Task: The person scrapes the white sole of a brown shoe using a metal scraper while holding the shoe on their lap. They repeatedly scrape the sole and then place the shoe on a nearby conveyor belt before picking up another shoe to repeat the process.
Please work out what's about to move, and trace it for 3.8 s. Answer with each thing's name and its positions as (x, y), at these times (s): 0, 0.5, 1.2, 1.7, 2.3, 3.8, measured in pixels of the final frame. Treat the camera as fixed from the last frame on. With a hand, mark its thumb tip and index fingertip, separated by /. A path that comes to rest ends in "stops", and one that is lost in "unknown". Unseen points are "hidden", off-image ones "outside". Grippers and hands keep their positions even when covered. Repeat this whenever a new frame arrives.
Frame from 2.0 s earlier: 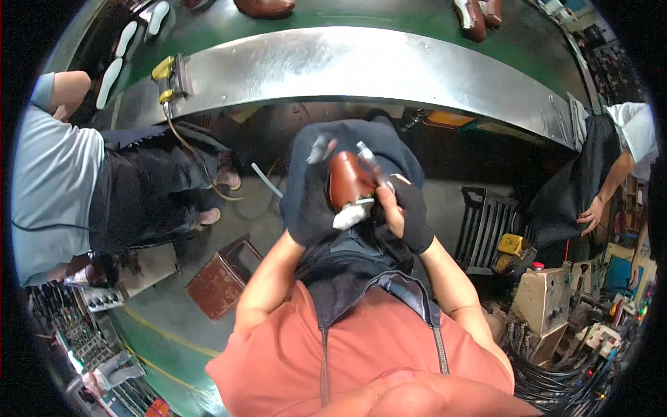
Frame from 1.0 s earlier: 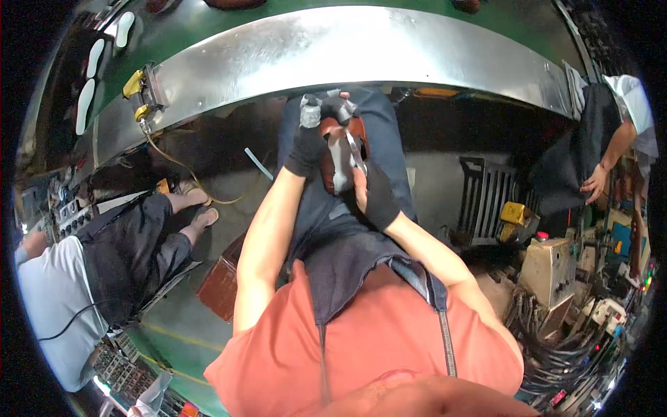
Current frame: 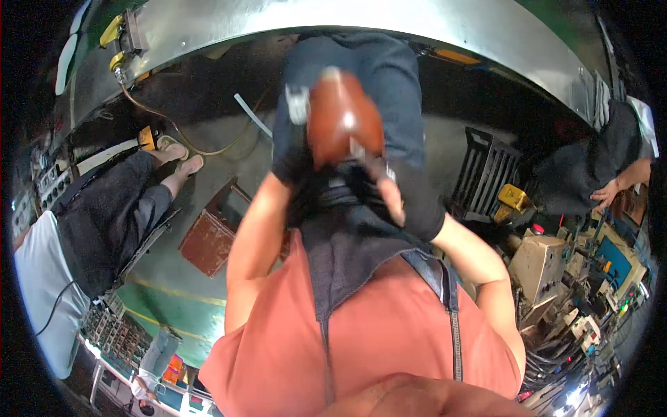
metal scraper pliers: (370, 162) (386, 89) (404, 102) (383, 156) (383, 155) (446, 157)
brown shoe with white sole: (344, 120) (354, 112) (362, 109) (362, 122) (370, 113) (287, 146)
left hand: (314, 98)/(336, 92) (348, 121)/(330, 94) (363, 96)/(340, 68) (327, 150)/(344, 145) (366, 165)/(352, 133) (277, 153)/(259, 114)
right hand: (374, 181)/(379, 172) (396, 101)/(392, 120) (418, 118)/(445, 121) (394, 172)/(396, 175) (397, 164)/(412, 158) (450, 174)/(450, 186)

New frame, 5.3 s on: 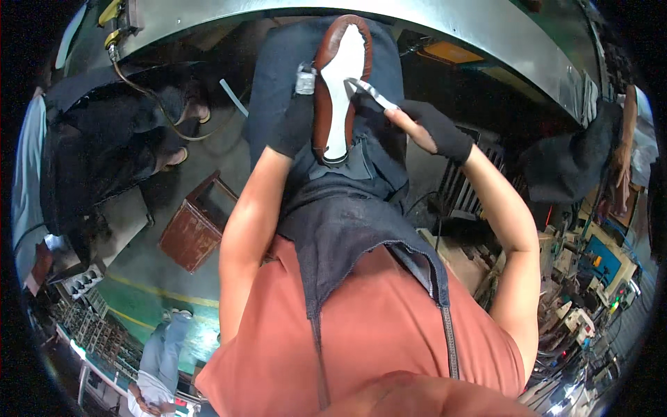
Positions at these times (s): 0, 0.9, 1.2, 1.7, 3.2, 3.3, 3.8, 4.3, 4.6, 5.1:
metal scraper pliers: (373, 95) (393, 96) (389, 86) (392, 101) (350, 95) (349, 95) (366, 86) (355, 81) (370, 101) (344, 98)
brown shoe with white sole: hidden hidden hidden hidden outside outside outside (321, 119) (327, 98) (324, 84)
left hand: (320, 77)/(328, 65) (340, 80)/(341, 67) (350, 74)/(342, 72) (350, 114)/(333, 78) outside outside (288, 36)/(303, 29) (337, 126)/(329, 71) (325, 48)/(329, 41) (320, 42)/(335, 44)
right hand: (384, 111)/(392, 120) (402, 114)/(404, 123) (401, 113)/(407, 130) (395, 120)/(381, 139) (357, 97)/(352, 127) (355, 98)/(351, 127) (370, 91)/(356, 102) (366, 112)/(365, 125) (376, 127)/(356, 149) (343, 122)/(333, 138)

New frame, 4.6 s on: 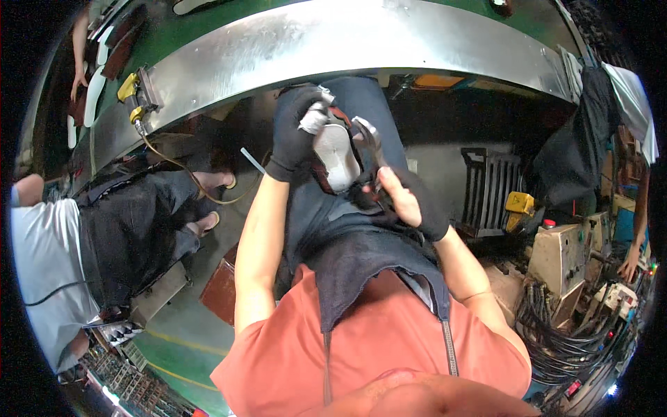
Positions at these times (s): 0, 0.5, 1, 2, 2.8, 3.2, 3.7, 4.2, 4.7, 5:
metal scraper pliers: (372, 148) (352, 150) (383, 244) (368, 122) (391, 134) (371, 164) (371, 185) (359, 173) (369, 164) (375, 168)
brown shoe with white sole: (337, 153) (332, 142) (349, 207) (345, 151) (359, 139) (351, 143) stops
left hand: (326, 112)/(328, 104) (321, 107)/(334, 105) (326, 192)/(333, 165) (329, 144)/(324, 128) (359, 130)/(341, 107) (353, 182)/(332, 154) (341, 183)/(346, 175) (359, 180)/(351, 163) (361, 188)/(346, 169) (359, 189)/(339, 164)
right hand: (381, 170)/(369, 192) (354, 171)/(349, 186) (382, 249)/(377, 234) (376, 130)/(370, 157) (407, 142)/(430, 145) (385, 175)/(393, 180) (384, 192)/(396, 190) (380, 183)/(390, 174) (381, 178)/(393, 181) (386, 184)/(397, 189)

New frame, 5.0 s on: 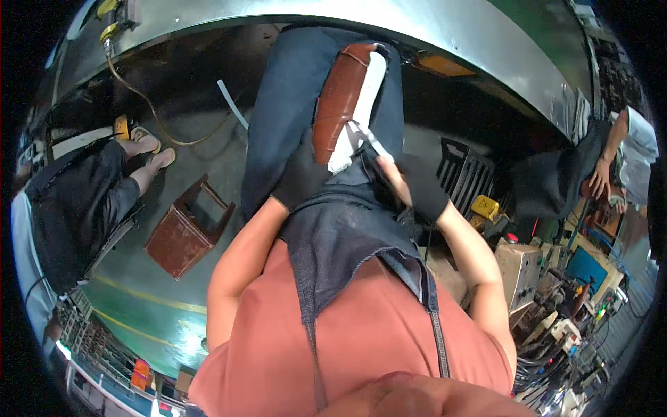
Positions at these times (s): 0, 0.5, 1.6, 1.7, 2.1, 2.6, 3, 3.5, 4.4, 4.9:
metal scraper pliers: (370, 141) (399, 146) (319, 182) (331, 194) (368, 104) (390, 86) (369, 106) (347, 128) (370, 138) (361, 110)
brown shoe with white sole: (348, 106) (328, 95) (327, 87) (326, 88) (335, 97) (332, 100) (336, 102) (336, 98) outside outside
left hand: (347, 160)/(330, 126) (333, 98)/(312, 57) (328, 103)/(323, 73) (323, 100)/(323, 74) (326, 71)/(349, 75) (349, 95)/(344, 76) (340, 112)/(340, 100) (356, 136)/(356, 111) outside outside
right hand: (380, 162)/(387, 169) (405, 169)/(397, 176) (349, 187)/(360, 178) (355, 184)/(364, 165) (381, 124)/(390, 129) (407, 122)/(404, 124) (391, 123)/(389, 121) (369, 143)/(384, 130) (378, 144)/(353, 163) (369, 111)/(348, 134)

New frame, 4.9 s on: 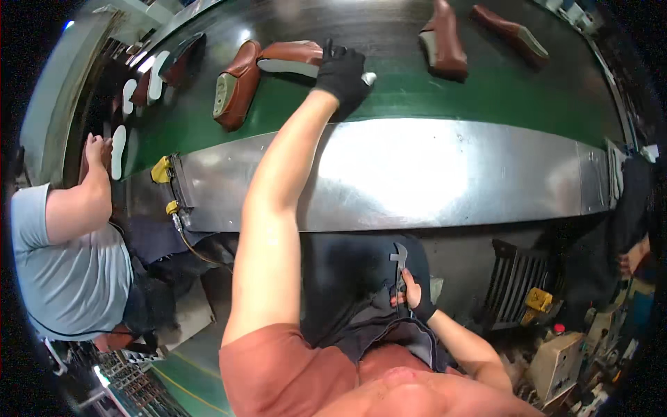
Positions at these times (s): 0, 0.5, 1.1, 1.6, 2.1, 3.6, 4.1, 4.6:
metal scraper pliers: (400, 267) (400, 269) (402, 266) (379, 305) (376, 316) (385, 312) (396, 277) (400, 299)
brown shoe with white sole: (297, 59) (335, 51) (371, 108) (356, 339) (359, 312) (363, 291) (368, 302) (379, 302)
left hand: (374, 75)/(360, 58) (347, 89)/(330, 59) (348, 169)/(357, 169) (367, 352)/(349, 305) (329, 271)/(364, 269) (344, 280)/(364, 264) (365, 295)/(351, 276) (378, 286)/(363, 260)
right hand: (406, 269)/(391, 288) (407, 269)/(392, 288) (411, 269)/(392, 280) (386, 328)/(390, 321) (383, 331)/(366, 326) (383, 344)/(384, 334) (402, 286)/(399, 292) (413, 302)/(425, 310)

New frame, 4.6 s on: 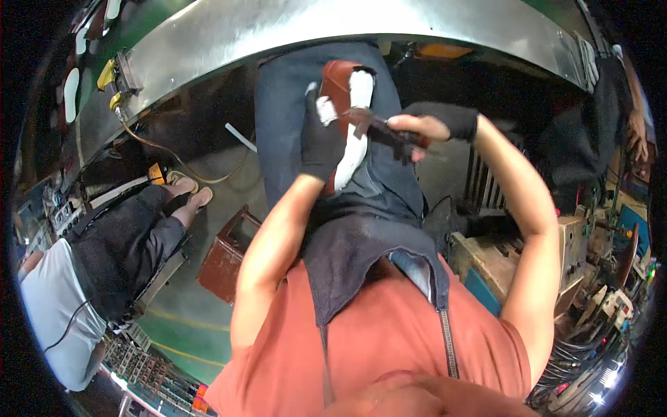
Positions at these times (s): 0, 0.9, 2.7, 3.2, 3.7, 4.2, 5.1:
metal scraper pliers: (373, 125) (375, 137) (355, 135) (331, 152) (350, 108) (337, 128) (360, 99)
brown shoe with white sole: (347, 123) (347, 118) (331, 107) (324, 106) (333, 109) (333, 109) (322, 114)
left hand: (342, 109)/(319, 86) (344, 146)/(342, 137) (332, 136)/(311, 118) (304, 121)/(303, 107) (313, 99)/(324, 93) (339, 132)/(326, 98) (336, 127)/(314, 96)
right hand: (389, 121)/(407, 140) (393, 151)/(399, 166) (371, 140)/(389, 129) (353, 155)/(363, 144) (371, 123)/(384, 121) (367, 134)/(373, 121) (373, 116)/(369, 145)

